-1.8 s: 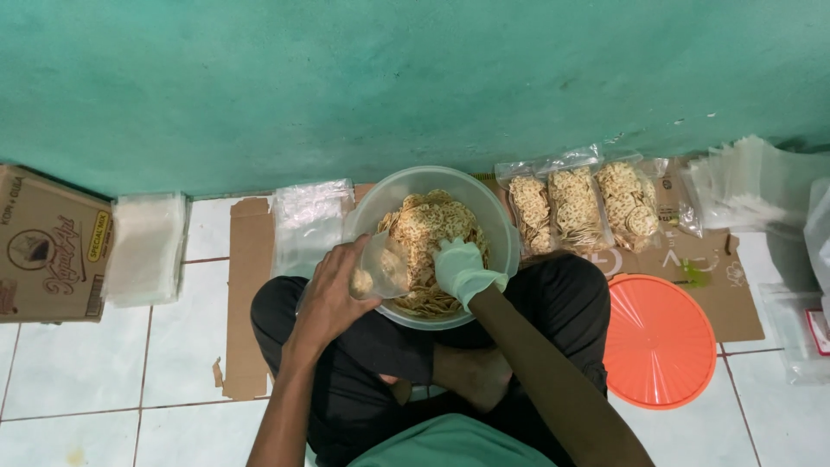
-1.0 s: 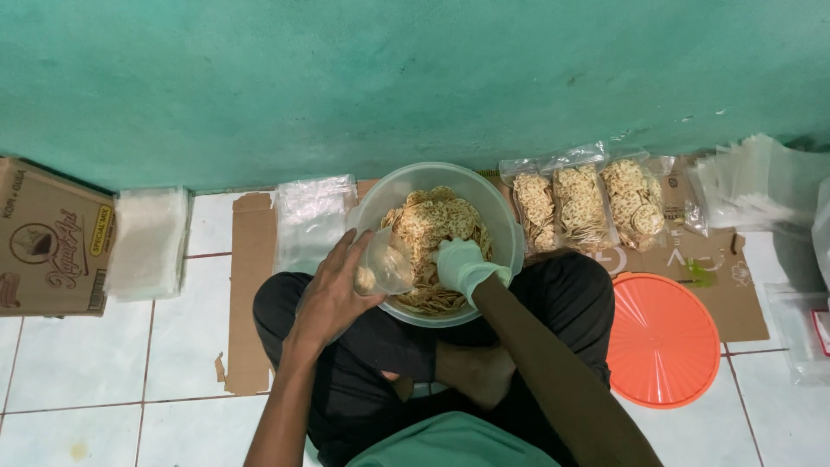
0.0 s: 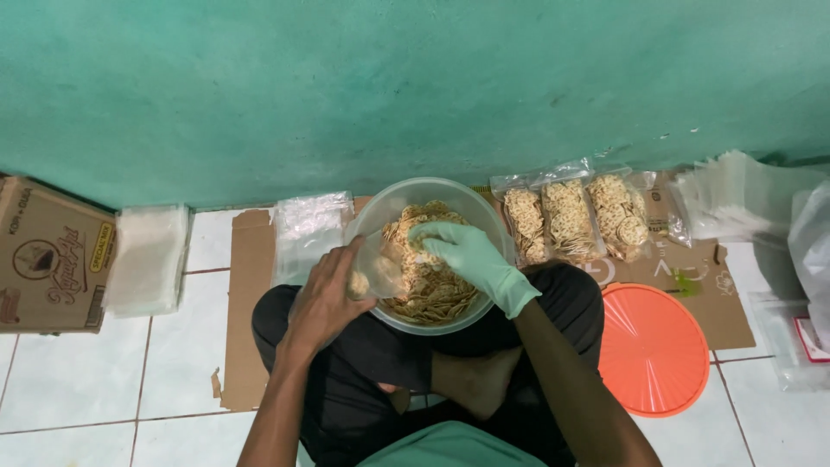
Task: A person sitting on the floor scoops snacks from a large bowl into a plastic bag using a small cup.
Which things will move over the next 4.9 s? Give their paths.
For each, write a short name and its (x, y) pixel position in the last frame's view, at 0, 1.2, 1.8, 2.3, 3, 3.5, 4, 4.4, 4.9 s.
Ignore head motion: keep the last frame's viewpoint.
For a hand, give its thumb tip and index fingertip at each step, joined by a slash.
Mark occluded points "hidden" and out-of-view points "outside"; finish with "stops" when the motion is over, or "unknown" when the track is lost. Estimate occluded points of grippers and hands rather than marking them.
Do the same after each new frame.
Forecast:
left hand: (381, 295)/(363, 235) (386, 308)/(373, 240) (387, 311)/(375, 239) (382, 304)/(369, 235) (381, 306)/(370, 238) (382, 306)/(369, 238) (395, 307)/(367, 244) stops
right hand: (420, 241)/(416, 230) (368, 283)/(374, 276) (368, 279)/(364, 266) (443, 263)/(441, 260) (454, 270)/(449, 273) (437, 253)/(442, 248) (436, 237)/(434, 241) (412, 255)/(413, 251) (383, 272)/(386, 260)

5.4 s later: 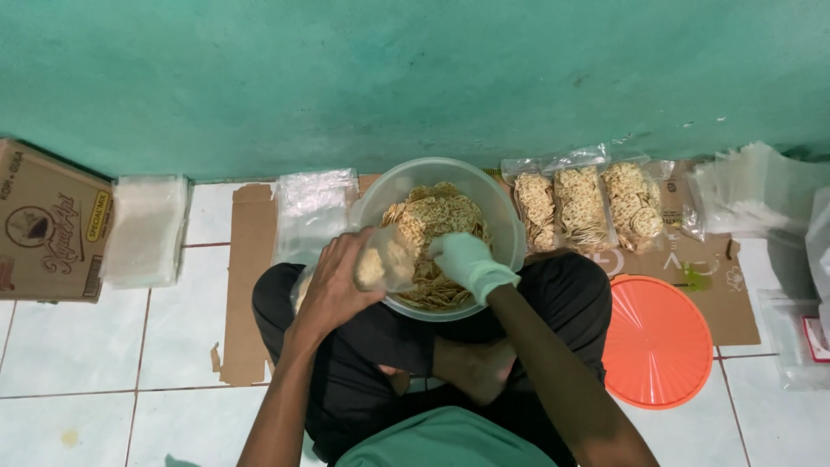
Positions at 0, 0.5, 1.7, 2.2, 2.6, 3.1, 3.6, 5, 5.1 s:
right hand: (435, 253)/(432, 257) (439, 274)/(431, 269) (434, 250)/(434, 255) (438, 239)/(443, 251) (431, 227)/(428, 233) (387, 240)/(390, 237) (436, 252)/(437, 251) (433, 261)/(435, 268) (425, 262)/(427, 267)

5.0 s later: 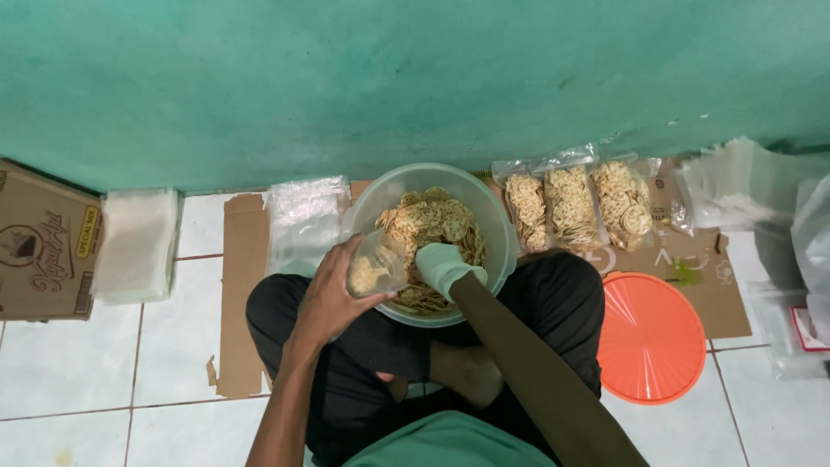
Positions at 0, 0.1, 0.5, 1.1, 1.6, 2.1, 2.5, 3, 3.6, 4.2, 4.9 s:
right hand: (428, 264)/(431, 271) (420, 266)/(422, 270) (421, 243)/(424, 235) (376, 259)/(378, 246) (386, 238)/(389, 234) (436, 254)/(434, 250) (436, 268)/(436, 264) (429, 277)/(423, 255) (417, 279)/(413, 270) (411, 286)/(409, 276) (423, 236)/(429, 248)

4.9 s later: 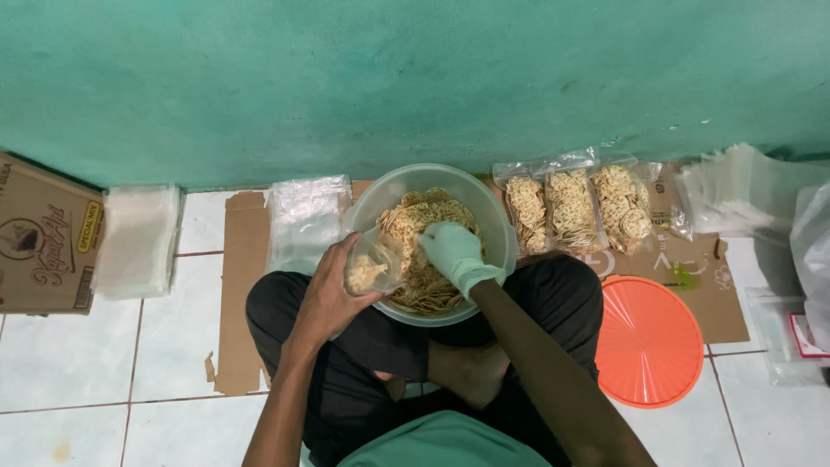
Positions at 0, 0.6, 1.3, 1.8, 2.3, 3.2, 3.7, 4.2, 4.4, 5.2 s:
clear plastic bag of snack chips: (370, 267) (370, 267) (368, 269) (341, 274) (365, 265) (365, 270) (365, 277) (368, 279) (367, 272) (371, 273)
left hand: (386, 292)/(359, 232) (395, 300)/(358, 234) (384, 294)/(358, 232) (361, 293)/(338, 224) (374, 288)/(360, 225) (379, 294)/(366, 227) (382, 301)/(376, 235) (383, 306)/(375, 237) (381, 300)/(370, 234) (378, 299)/(369, 232)
right hand: (422, 236)/(427, 248) (418, 221)/(416, 219) (414, 229)/(416, 218) (422, 229)/(423, 221) (407, 237)/(408, 229) (384, 266)/(375, 246) (374, 289)/(391, 277) (365, 287)/(376, 276) (384, 263)/(380, 256) (439, 274)/(440, 278)

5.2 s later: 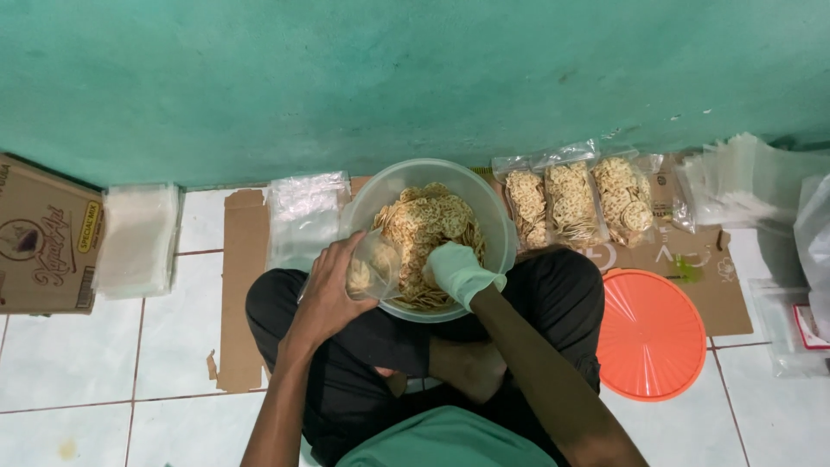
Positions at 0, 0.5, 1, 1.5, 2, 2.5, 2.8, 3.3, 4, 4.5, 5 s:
left hand: (375, 296)/(366, 228) (375, 297)/(368, 230) (373, 298)/(365, 230) (374, 298)/(365, 229) (376, 298)/(366, 229) (376, 297)/(364, 229) (393, 307)/(361, 229) (392, 299)/(359, 234) (384, 296)/(357, 232) (382, 304)/(366, 236) (381, 308)/(367, 244)
right hand: (438, 270)/(439, 274) (421, 281)/(430, 280) (432, 282)/(440, 286) (431, 238)/(434, 231) (414, 270)/(416, 251) (414, 278)/(417, 278) (416, 252)/(407, 236) (393, 243)/(388, 219) (391, 241)/(390, 230) (353, 282)/(362, 263) (342, 268)/(351, 261)

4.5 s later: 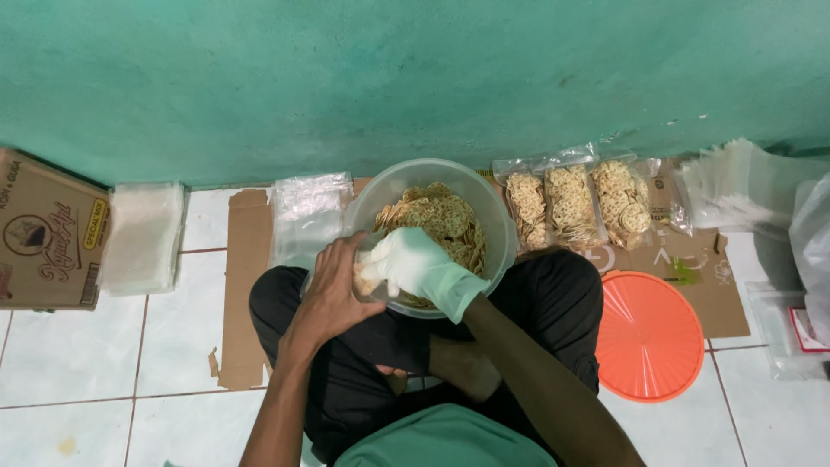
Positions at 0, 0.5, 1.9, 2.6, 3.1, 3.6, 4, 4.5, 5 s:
right hand: (354, 280)/(364, 262) (344, 266)/(353, 260) (433, 255)/(450, 253) (438, 228)/(445, 224) (421, 229)/(422, 226) (360, 287)/(358, 276) (417, 238)/(415, 234) (438, 271)/(428, 261) (432, 241)/(437, 246)

